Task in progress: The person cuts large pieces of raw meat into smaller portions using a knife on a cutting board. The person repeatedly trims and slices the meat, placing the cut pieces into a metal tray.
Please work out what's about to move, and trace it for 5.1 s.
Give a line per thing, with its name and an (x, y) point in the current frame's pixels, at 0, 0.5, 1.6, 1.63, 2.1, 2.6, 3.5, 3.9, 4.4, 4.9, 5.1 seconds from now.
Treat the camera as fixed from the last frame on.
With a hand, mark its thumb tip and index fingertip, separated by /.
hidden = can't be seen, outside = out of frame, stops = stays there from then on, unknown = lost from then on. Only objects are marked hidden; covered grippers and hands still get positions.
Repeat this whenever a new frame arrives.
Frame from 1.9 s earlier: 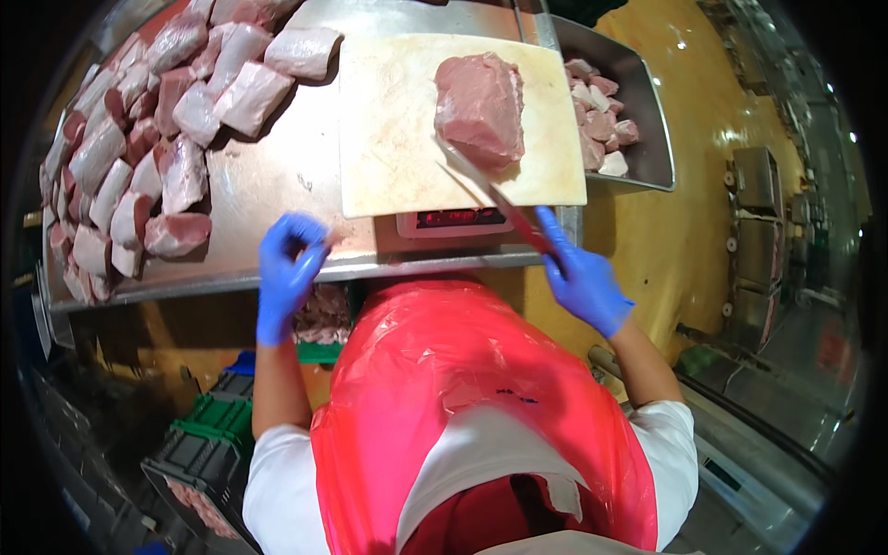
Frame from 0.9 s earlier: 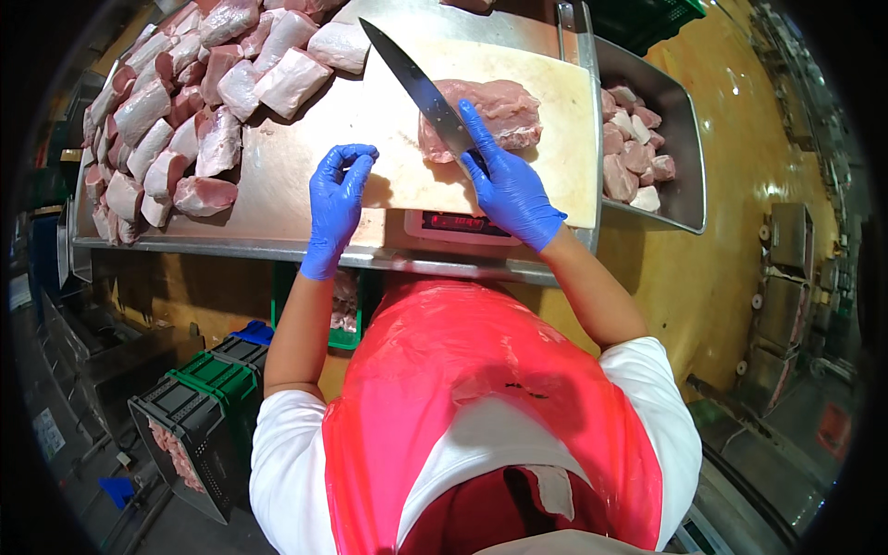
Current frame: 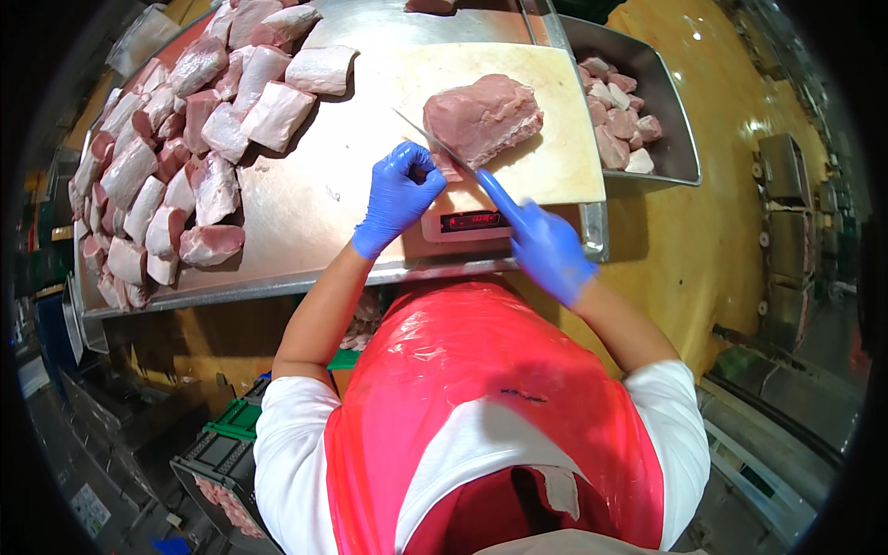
large black-handled knife: (461, 162) (459, 129) (482, 184) (483, 183) (527, 225) (549, 151) (554, 110) (478, 135) (557, 234) (450, 135) (496, 210)
thin pork trimming: hidden hidden (433, 161) (436, 164) (373, 197) hidden hidden hidden hidden hidden hidden
left hand: (436, 171)/(426, 170) (439, 187)/(438, 176) (406, 155)/(400, 152) (407, 159)/(401, 155) (350, 205)/(349, 203) (316, 341)/(311, 345) (432, 121)/(415, 107) (441, 158)/(436, 145) (413, 149)/(402, 135) (430, 160)/(425, 155) (420, 159)/(415, 154)
right hand: (519, 228)/(488, 178) (492, 214)/(489, 149) (539, 266)/(506, 202) (539, 265)/(508, 201) (588, 276)/(562, 231) (571, 201)/(567, 147) (548, 138)/(547, 113) (496, 169)/(493, 116) (588, 270)/(575, 212) (474, 173)/(464, 110) (541, 279)/(518, 206)

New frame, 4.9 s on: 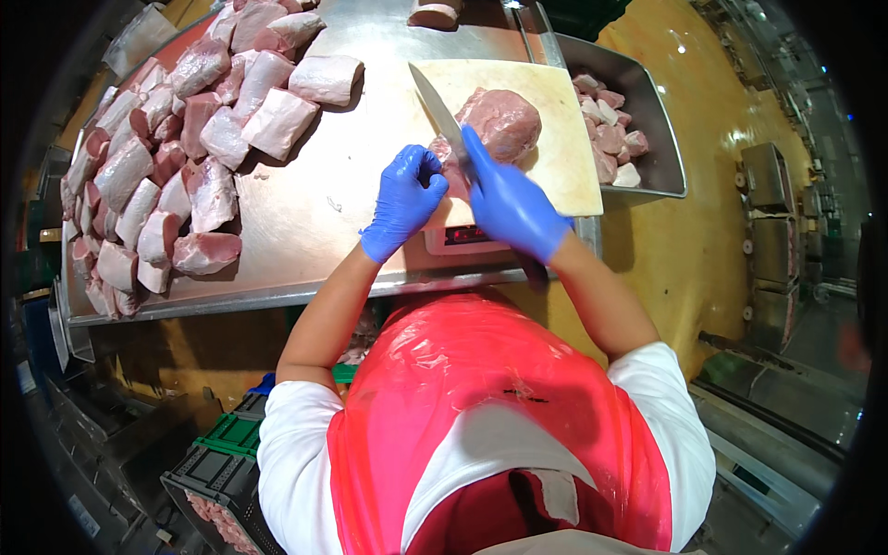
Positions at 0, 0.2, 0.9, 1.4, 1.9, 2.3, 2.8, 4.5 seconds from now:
large black-handled knife: (459, 150) (503, 224) (458, 168) (545, 130) (509, 159) (538, 205) (479, 173) (492, 196)
left hand: (437, 174)/(433, 169) (427, 173)/(423, 167) (447, 197)/(441, 184) (326, 314)/(311, 306) (434, 185)/(424, 163) (461, 199)/(461, 186) (468, 209)/(469, 195) (533, 143)/(537, 116)
right hand: (482, 188)/(474, 126) (546, 290)/(525, 221) (492, 237)/(479, 176) (545, 152)/(543, 149) (531, 198)/(530, 187) (581, 232)/(580, 224) (524, 203)/(526, 196) (519, 226)/(518, 218)

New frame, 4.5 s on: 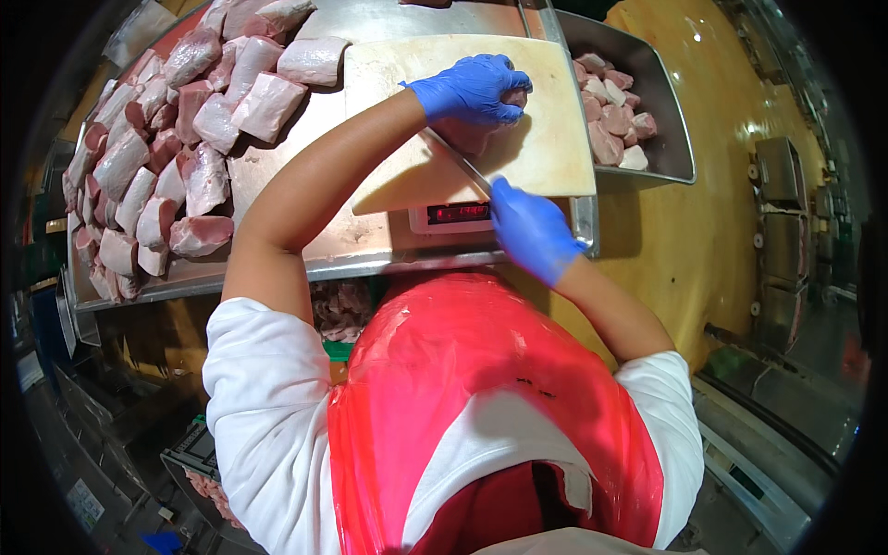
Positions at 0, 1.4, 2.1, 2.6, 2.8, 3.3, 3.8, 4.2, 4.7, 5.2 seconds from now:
large black-handled knife: (473, 173) (605, 18) (446, 54) (453, 130) (493, 161) (527, 117) (498, 164) (547, 183) (464, 149) (529, 57)
tapered chunk of raw pork: (201, 234) (199, 241) (384, 102) (455, 97) stops
left hand: (520, 117)/(526, 90) (200, 211)/(178, 233) (362, 129)/(354, 91) (381, 166)/(379, 148) (370, 177)/(369, 164) (436, 159)/(430, 149) (432, 170)/(428, 159) (382, 186)/(381, 180) (449, 178)/(446, 177) (309, 279)/(304, 271)
right hand: (502, 205)/(501, 196) (606, 47)/(605, 59) (452, 74)/(448, 79) (493, 159)/(499, 153) (533, 194)/(540, 184) (549, 163)/(552, 158) (547, 189)/(535, 173) (584, 204)/(578, 196) (518, 177)/(512, 169) (525, 78)/(526, 85)

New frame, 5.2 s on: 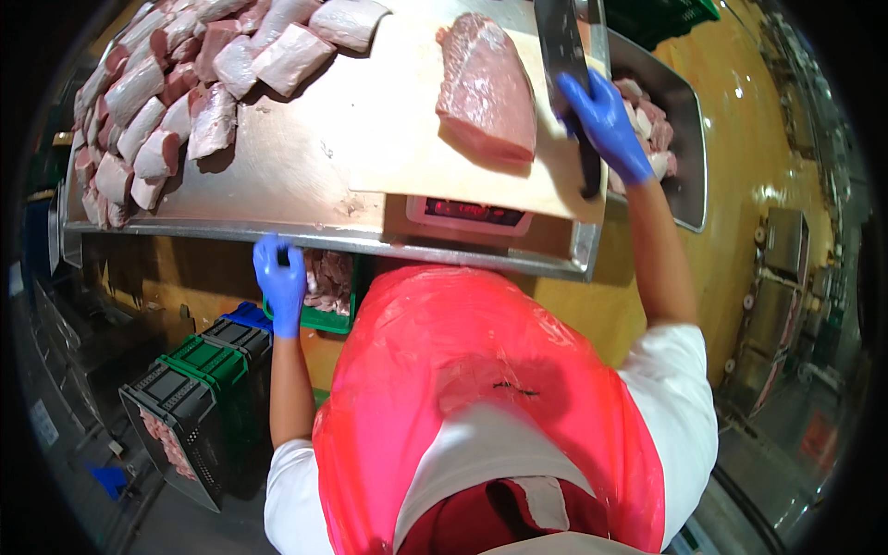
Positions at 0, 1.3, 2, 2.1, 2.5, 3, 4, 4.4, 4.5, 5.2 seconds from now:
large black-handled knife: (566, 67) (558, 223) (501, 216) (499, 211) (465, 167) (576, 108) (472, 157) (532, 153) (452, 118) (542, 63)
tapered chunk of raw pork: (487, 90) (487, 90) (487, 90) (487, 90) (487, 90) (487, 90) (487, 90) (487, 90) (487, 90) (487, 117)
narrow pork strip: hidden hidden (416, 138) (416, 146) (407, 120) (276, 239) hidden hidden hidden hidden
left hand: (294, 245)/(291, 237) (423, 151)/(419, 135) (396, 146)/(389, 144) (391, 153)/(384, 151) (373, 103)/(363, 106) (264, 255)/(256, 241) (374, 164)/(376, 155) (432, 155)/(429, 145) (428, 157)/(423, 151) (307, 287)/(305, 280)
right hand: (557, 87)/(556, 95) (588, 266)/(594, 261) (533, 276)/(536, 262) (529, 274)/(532, 258) (503, 226)/(502, 215) (571, 140)/(572, 135) (506, 210)/(515, 201) (541, 221)/(545, 212) (495, 199)/(499, 184) (557, 100)/(558, 97)

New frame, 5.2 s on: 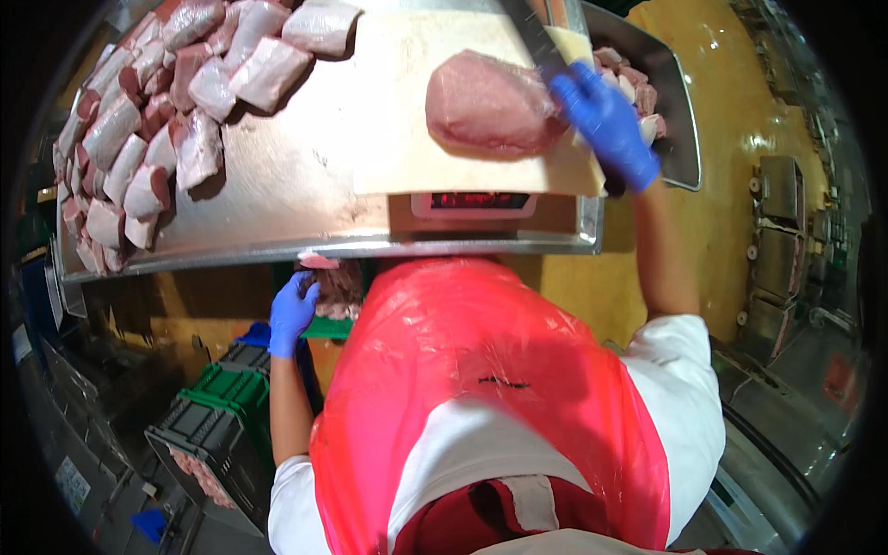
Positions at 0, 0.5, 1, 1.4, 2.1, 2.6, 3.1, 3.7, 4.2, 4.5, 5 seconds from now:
large black-handled knife: (541, 49) (515, 94) (450, 75) (580, 182) (558, 178) (547, 128) (496, 80) (504, 72) (549, 171) (583, 105) (547, 155)
tapered chunk of raw pork: (493, 105) (472, 89) (488, 75) (488, 75) (488, 75) (488, 75) (488, 75) (488, 75) (488, 75) (498, 74) (497, 69)
long ragged pork trimming: hidden hidden hidden hidden (442, 112) (338, 98) hidden hidden hidden hidden hidden
left hand: (322, 292)/(318, 285) (440, 72)/(425, 52) (452, 134)/(452, 120) (393, 122)/(387, 106) (400, 105)/(401, 94) (333, 113)/(331, 91) (327, 226)/(320, 222) (442, 121)/(439, 104) (463, 111)/(458, 105) (456, 103)/(435, 79) (415, 109)/(404, 107)
right hand: (560, 84)/(560, 81) (506, 118)/(507, 118) (486, 120)/(495, 116) (630, 223)/(632, 215) (607, 215)/(599, 205) (555, 190)/(557, 189) (519, 124)/(519, 121) (526, 114)/(524, 115) (580, 201)/(588, 190) (603, 162)/(603, 153) (592, 190)/(597, 180)

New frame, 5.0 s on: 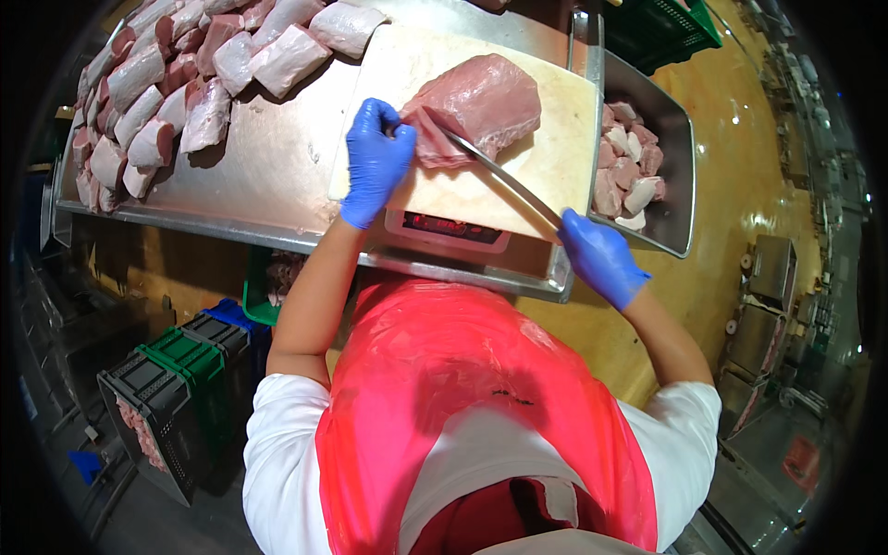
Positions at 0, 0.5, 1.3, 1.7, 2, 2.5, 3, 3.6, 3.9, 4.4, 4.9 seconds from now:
large black-handled knife: (524, 193) (436, 74) (445, 110) (545, 200) (545, 101) (461, 139) (549, 218) (441, 128) (487, 178) (569, 179) (692, 178)
tapered chunk of raw pork: (477, 108) (477, 108) (477, 108) (477, 108) (490, 104) (485, 125) (485, 125) (485, 125) (485, 125) (485, 125) hidden
thick pork trimming: hidden (425, 121) (423, 136) (280, 255) hidden hidden hidden hidden hidden hidden hidden
left hand: (401, 126)/(391, 122) (419, 128)/(412, 112) (401, 147)/(404, 131) (270, 267)/(269, 244) (316, 168)/(307, 141) (378, 143)/(380, 133) (436, 161)/(436, 146) (426, 162)/(423, 154) (313, 164)/(311, 156) (407, 133)/(408, 104) (341, 80)/(326, 58)
right hand: (564, 235)/(570, 226) (447, 108)/(455, 104) (473, 167)/(479, 156) (568, 243)/(578, 240) (534, 67)/(527, 71) (477, 186)/(486, 183) (559, 280)/(568, 279) (465, 183)/(467, 171) (508, 233)/(520, 233) (557, 208)/(537, 197) (692, 171)/(683, 161)

